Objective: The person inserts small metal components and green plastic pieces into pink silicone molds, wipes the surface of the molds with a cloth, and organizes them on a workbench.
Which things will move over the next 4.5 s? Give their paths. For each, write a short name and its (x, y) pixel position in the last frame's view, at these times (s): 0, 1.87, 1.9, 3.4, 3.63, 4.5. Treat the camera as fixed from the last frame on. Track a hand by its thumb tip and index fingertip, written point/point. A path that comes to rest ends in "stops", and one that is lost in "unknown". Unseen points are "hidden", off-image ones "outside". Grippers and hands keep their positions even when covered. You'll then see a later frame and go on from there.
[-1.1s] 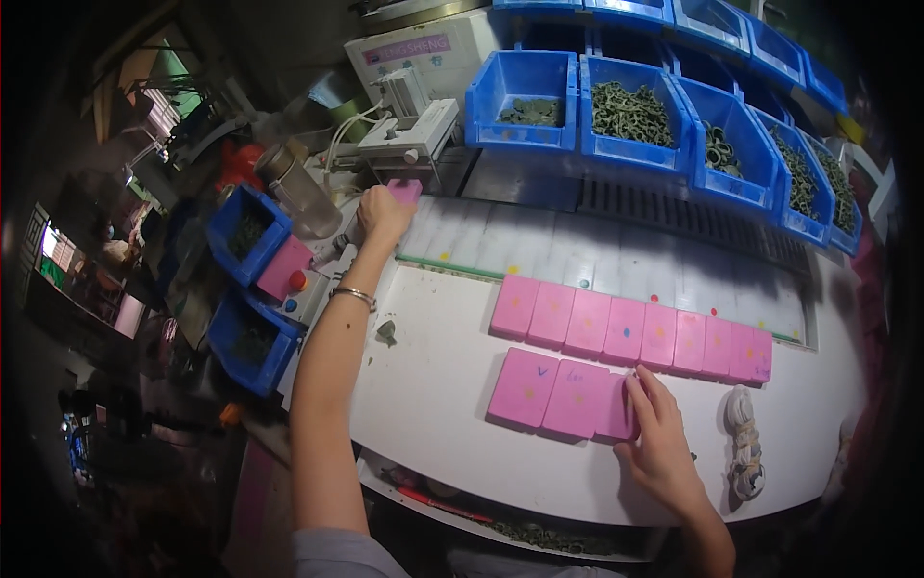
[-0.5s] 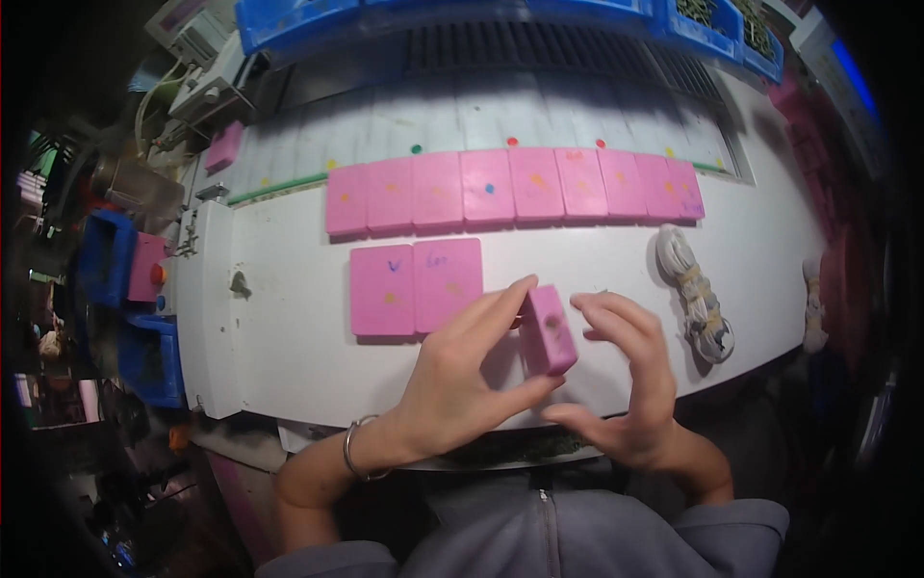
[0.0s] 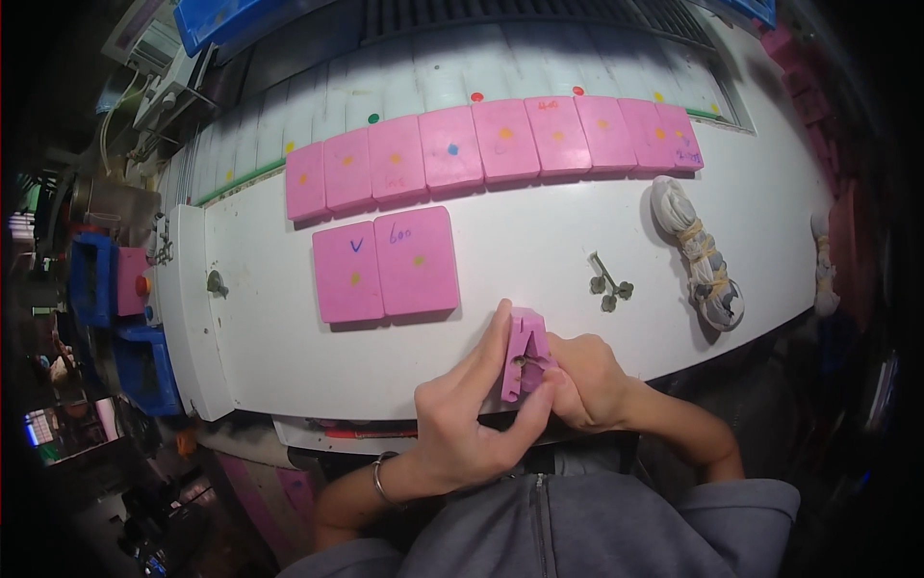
pink silicone mold with green cavity: (524, 357) (520, 343) (520, 342) (514, 390) (516, 404) (494, 361)
dark green flower sprig piece: hidden (527, 346) (527, 345) (512, 369) (525, 416) (496, 350)
left hand: (537, 388)/(510, 299) (508, 390)/(493, 371) (509, 390)/(494, 370) (413, 340)/(509, 264) (403, 454)/(537, 274) (441, 301)/(495, 291)
right hand: (533, 376)/(536, 366) (520, 376)/(548, 372) (521, 376)/(548, 372) (548, 338)/(540, 317) (554, 328)/(512, 362) (535, 342)/(530, 336)

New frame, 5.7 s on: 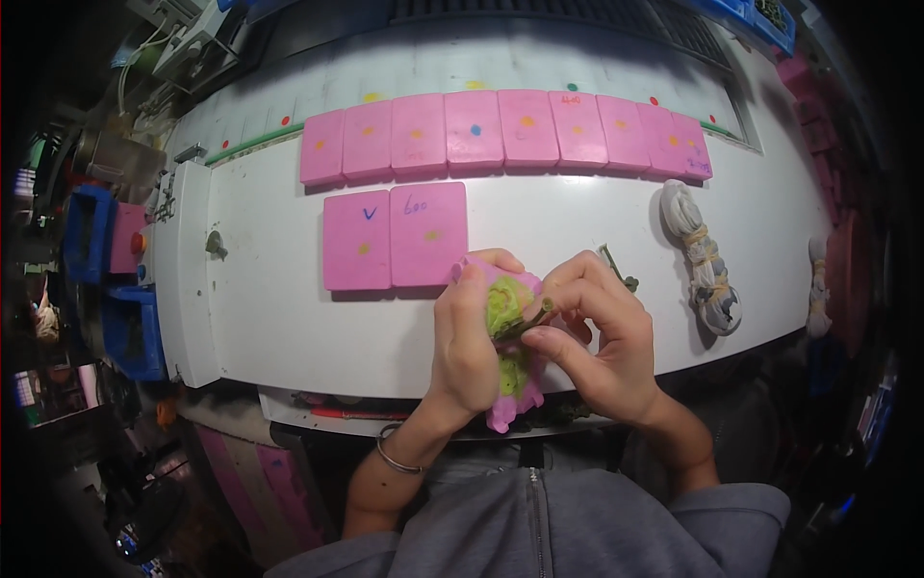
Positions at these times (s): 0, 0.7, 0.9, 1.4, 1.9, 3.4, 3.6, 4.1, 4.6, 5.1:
pink silicone mold with green cavity: (510, 340) (512, 342) (530, 336) (537, 317) (546, 330) (570, 353) (543, 304) (546, 296) (614, 317) (471, 331)
tied white cloth bundle: (700, 257) (700, 257) (700, 257) (655, 300) (593, 303) (579, 263) (634, 268) (596, 311) (710, 272) (710, 272)
dark green flower sprig piece: (521, 325) (596, 293) (615, 267) stops
left hand: (462, 263)/(519, 273) (456, 252)/(524, 274) (467, 251)/(538, 261) (479, 235)/(538, 243) (506, 237)/(540, 230) (521, 223)/(572, 209) (493, 224)/(557, 224) (478, 223)/(554, 239) (588, 327)/(565, 248) (489, 318)/(484, 259)
right hand: (531, 333)/(538, 316) (604, 310)/(607, 302) (715, 271)/(729, 208) (670, 344)/(650, 288) (621, 337)/(585, 291) (616, 329)/(574, 255) (634, 343)/(616, 269) (641, 364)/(598, 315) (614, 319)/(624, 277) (541, 321)/(547, 273)

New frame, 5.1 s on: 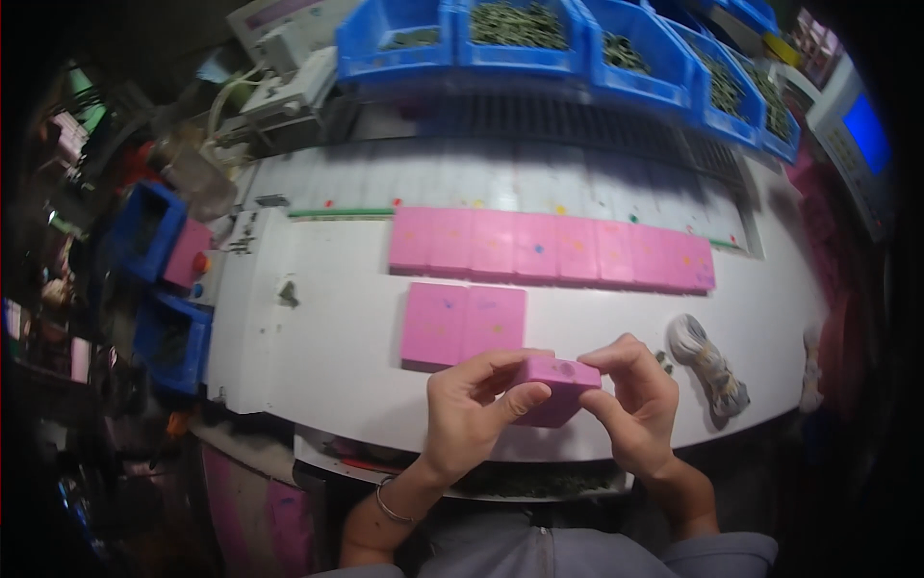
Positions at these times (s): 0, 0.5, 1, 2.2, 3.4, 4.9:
pink silicone mold with green cavity: (552, 390) (302, 154) (308, 153) hidden hidden hidden
pink silicone mold marked 600: (494, 325) (493, 333) (535, 338) (567, 398) (551, 425) (570, 435)
dark green flower sprig piece: hidden hidden hidden (533, 398) (535, 392) (569, 417)
left hand: (546, 391)/(540, 350) (317, 166)/(306, 173) (506, 279)/(479, 241) (535, 405)/(533, 369) (495, 365)/(564, 357) (518, 380)/(581, 392)
right hand: (577, 397)/(586, 363) (497, 381)/(503, 298) (532, 380)/(554, 287) (600, 408)/(601, 367) (574, 406)/(582, 383) (633, 389)/(628, 374)

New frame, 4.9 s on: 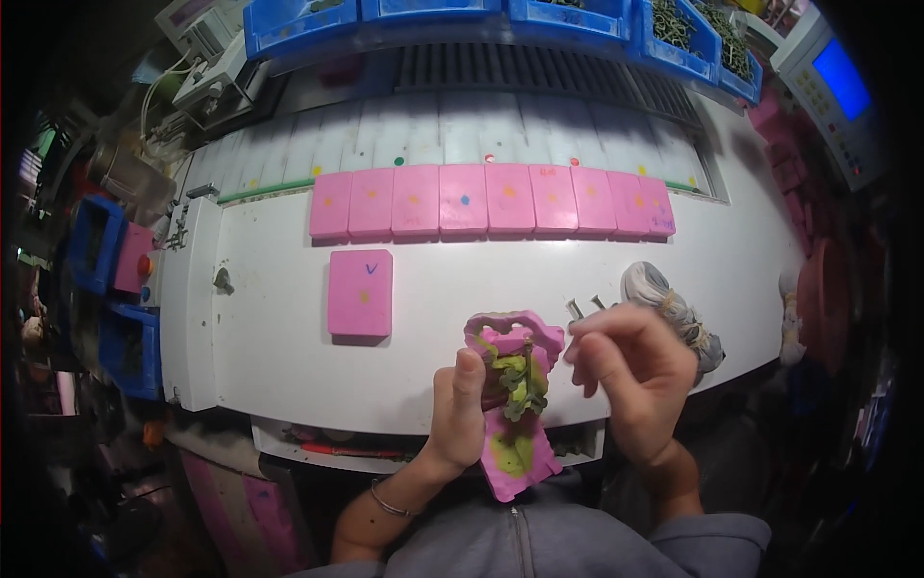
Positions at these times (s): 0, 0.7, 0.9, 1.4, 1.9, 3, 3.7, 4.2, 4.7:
pink silicone mold marked 600: (515, 405) (526, 396) (513, 380) (534, 424) (539, 421) (538, 372) (511, 338) (507, 346) (524, 360)
tied white cloth bundle: (671, 309) (671, 309) (671, 309) (671, 309) (671, 309) (557, 333) (537, 388) (603, 347) (547, 322)
dark green flower sprig piece: (520, 381) (525, 377) (559, 418) (581, 333) stops
left hand: (443, 347)/(529, 354) (475, 328)/(544, 348) (455, 308)/(534, 339) (484, 354)/(548, 315) (483, 324)/(590, 367) (496, 298)/(534, 305) (464, 289)/(496, 250) (455, 282)/(479, 247) (470, 282)/(542, 299)
right hand: (581, 349)/(573, 331) (544, 366)/(557, 345) (564, 382)/(575, 369) (565, 262)/(556, 264) (538, 353)/(525, 356) (591, 393)/(561, 338) (590, 438)/(530, 381) (632, 409)/(595, 351) (579, 362)/(543, 324)

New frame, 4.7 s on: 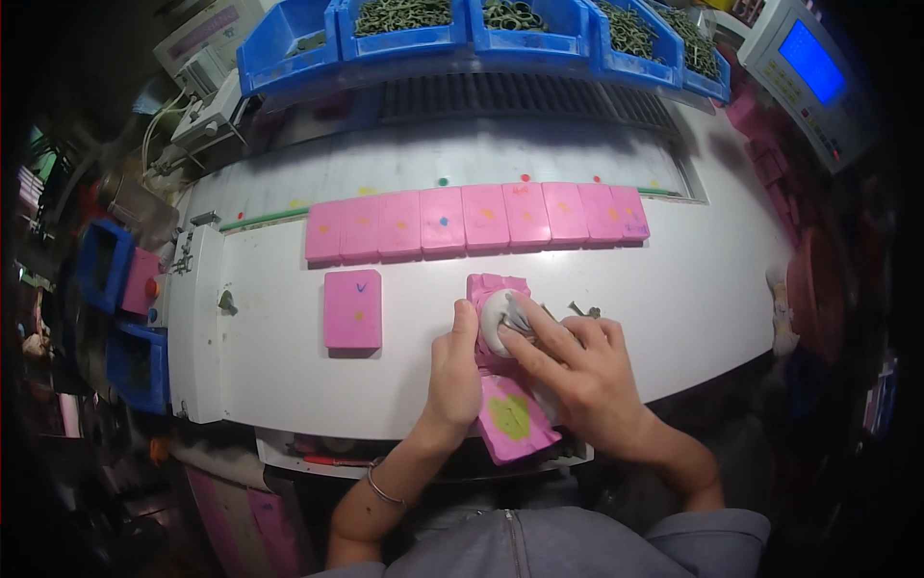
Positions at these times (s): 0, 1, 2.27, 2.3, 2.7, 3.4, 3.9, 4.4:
pink silicone mold marked 600: (502, 370) (540, 394) (549, 399) (546, 398) (541, 393) (533, 404) (541, 403) (534, 397)
tied white cloth bundle: (517, 332) (640, 330) stops
left hand: (449, 300)/(518, 313) (496, 323)/(552, 354) (538, 395)/(543, 347) (529, 383)/(536, 343) (526, 377)/(529, 342) (536, 429)/(537, 355) (542, 433)/(549, 363) (536, 424)/(536, 364)
right hand: (555, 369)/(515, 335) (587, 356)/(587, 311) (548, 371)/(542, 344) (550, 374)/(543, 341) (532, 414)/(538, 370) (542, 423)/(539, 388) (544, 418)/(536, 385) (542, 407)/(535, 373)

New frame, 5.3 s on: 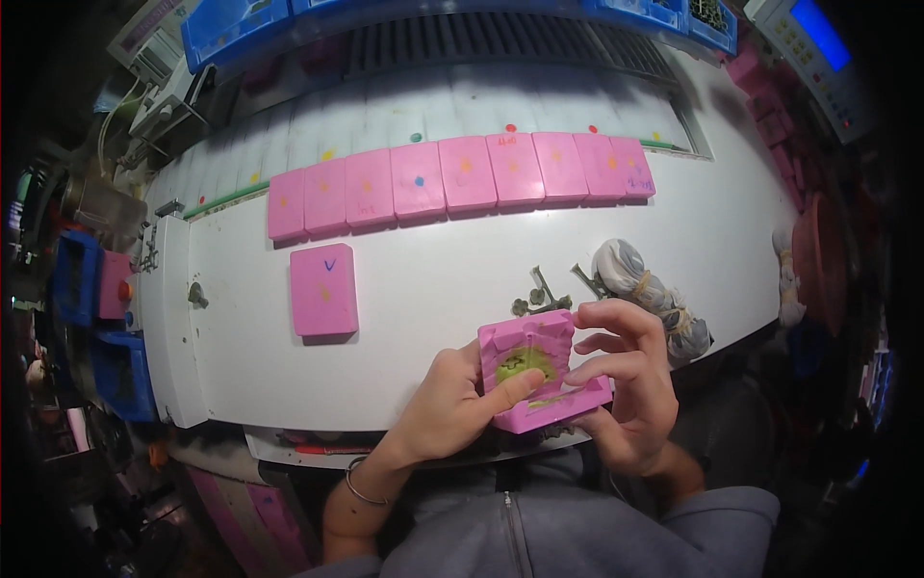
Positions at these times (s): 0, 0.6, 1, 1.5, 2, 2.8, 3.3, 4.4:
pink silicone mold marked 600: (537, 376) (551, 359) (535, 357) (381, 367) (195, 142) (152, 169) (152, 169) hidden
pink silicone mold marked V: (323, 290) (323, 290) (323, 290) (323, 290) (323, 290) (405, 331) (432, 370) (408, 358)
dark green flower sprig piece: hidden hidden hidden hidden hidden hidden (449, 373) (371, 332)
left hand: (537, 380)/(534, 340) (553, 394)/(537, 325) (542, 384)/(527, 314) (428, 328)/(484, 375) (232, 155)/(208, 155) (443, 365)/(399, 263) (461, 396)/(416, 310) (298, 355)/(418, 288)
right hand: (556, 411)/(574, 370) (564, 375)/(577, 330) (547, 373)/(563, 325) (506, 350)/(514, 280) (483, 315)/(469, 291) (465, 362)/(484, 349) (450, 390)/(460, 382) (490, 411)/(454, 434)

